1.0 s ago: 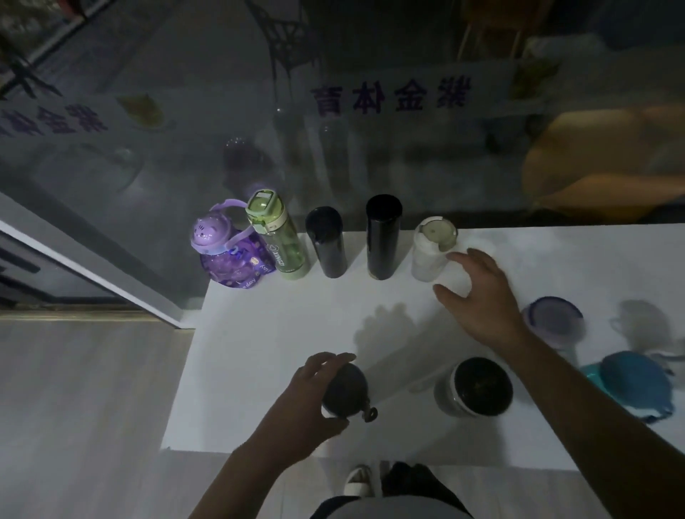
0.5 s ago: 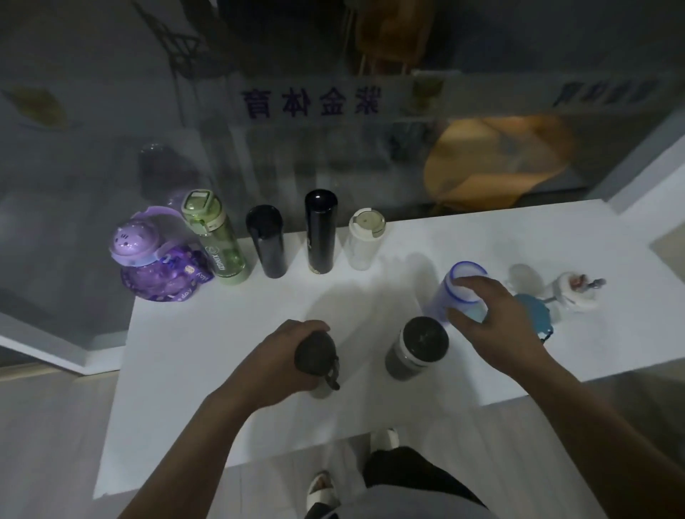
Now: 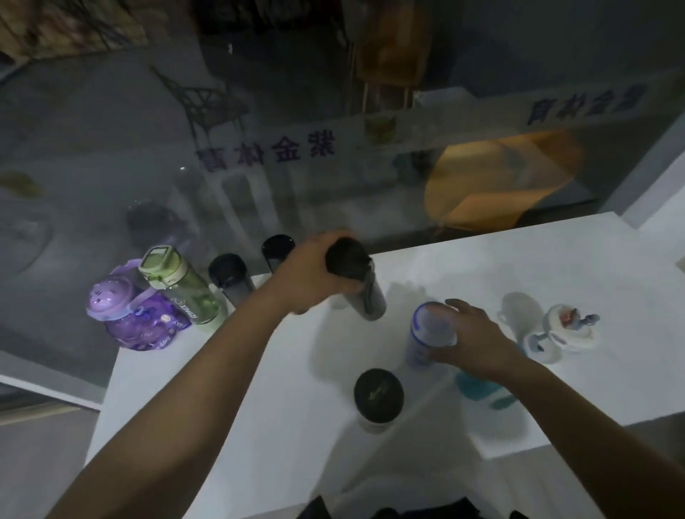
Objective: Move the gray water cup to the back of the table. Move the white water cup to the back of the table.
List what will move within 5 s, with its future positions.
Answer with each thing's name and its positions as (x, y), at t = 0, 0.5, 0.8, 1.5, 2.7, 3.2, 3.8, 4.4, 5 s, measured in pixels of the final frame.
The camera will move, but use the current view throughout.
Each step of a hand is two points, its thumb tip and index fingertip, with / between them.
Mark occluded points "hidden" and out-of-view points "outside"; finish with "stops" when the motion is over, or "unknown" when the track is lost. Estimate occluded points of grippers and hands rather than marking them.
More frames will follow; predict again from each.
dark gray bottle with wrist strap: (359, 279) (397, 257) (398, 259) (396, 261) (389, 261) stops
translucent blue-purple bottle with white lid: (429, 334) (424, 331) (425, 330) (426, 331) (424, 334) (458, 282) (436, 257) (437, 257) (442, 253)
left hand: (361, 289)/(361, 250) (407, 260)/(403, 232) (407, 259)/(400, 231) (402, 262)/(401, 236) (418, 425)/(374, 358) (402, 417)/(372, 357) (400, 419)/(364, 365) (401, 420)/(350, 363) (385, 477)/(333, 429)
right hand: (417, 354)/(424, 308) (437, 344)/(429, 298) (444, 341)/(435, 293) (449, 341)/(440, 293) (425, 348)/(415, 301) (463, 282)/(456, 247) (441, 253)/(432, 223) (437, 250)/(438, 212) (381, 430)/(351, 382)

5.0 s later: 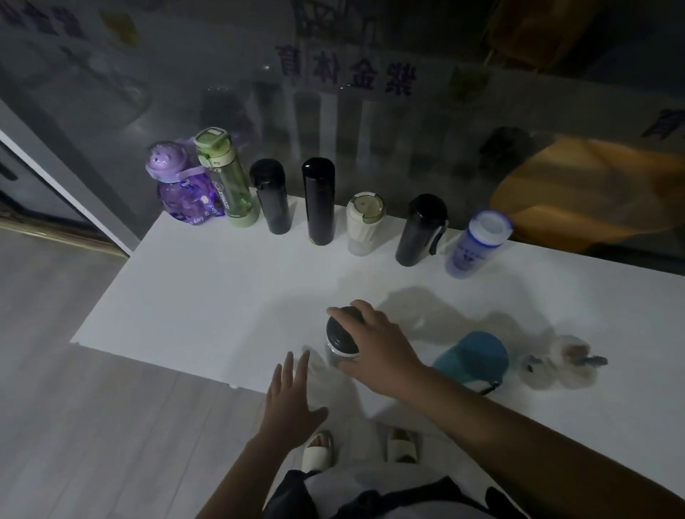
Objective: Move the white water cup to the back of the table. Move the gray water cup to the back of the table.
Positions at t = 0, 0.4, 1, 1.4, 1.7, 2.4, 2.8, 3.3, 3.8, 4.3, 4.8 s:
gray cup with black lid and white band: (344, 336) (374, 322) (564, 279) (546, 256) (532, 249) stops
teal bottle with strap: (473, 362) (473, 362) (473, 362) (471, 360) (467, 359) (469, 359) (474, 360) (485, 365) (568, 322) (609, 281) (604, 277)
white cup with handle and decorated lid: (564, 363) (564, 363) (564, 363) (564, 363) (564, 363) (564, 363) (557, 363) (570, 376) (656, 387) stops
left hand: (329, 405)/(303, 348) (336, 405)/(319, 349) (471, 388)/(450, 309) (517, 389)/(483, 319) (511, 389)/(489, 329) (495, 391)/(486, 338) (494, 391)/(485, 338) (499, 388)/(522, 336) (602, 334)/(615, 293) (652, 276)/(659, 260) (633, 281)/(643, 259)
right hand: (339, 362)/(331, 311) (373, 330)/(387, 280) (562, 277)/(576, 242) (549, 260)/(559, 223) (538, 254)/(542, 217) (564, 351)/(561, 319) (566, 382)/(560, 334) (577, 399)/(581, 348) (663, 407)/(668, 360) (657, 408)/(667, 365) (659, 406)/(673, 366)

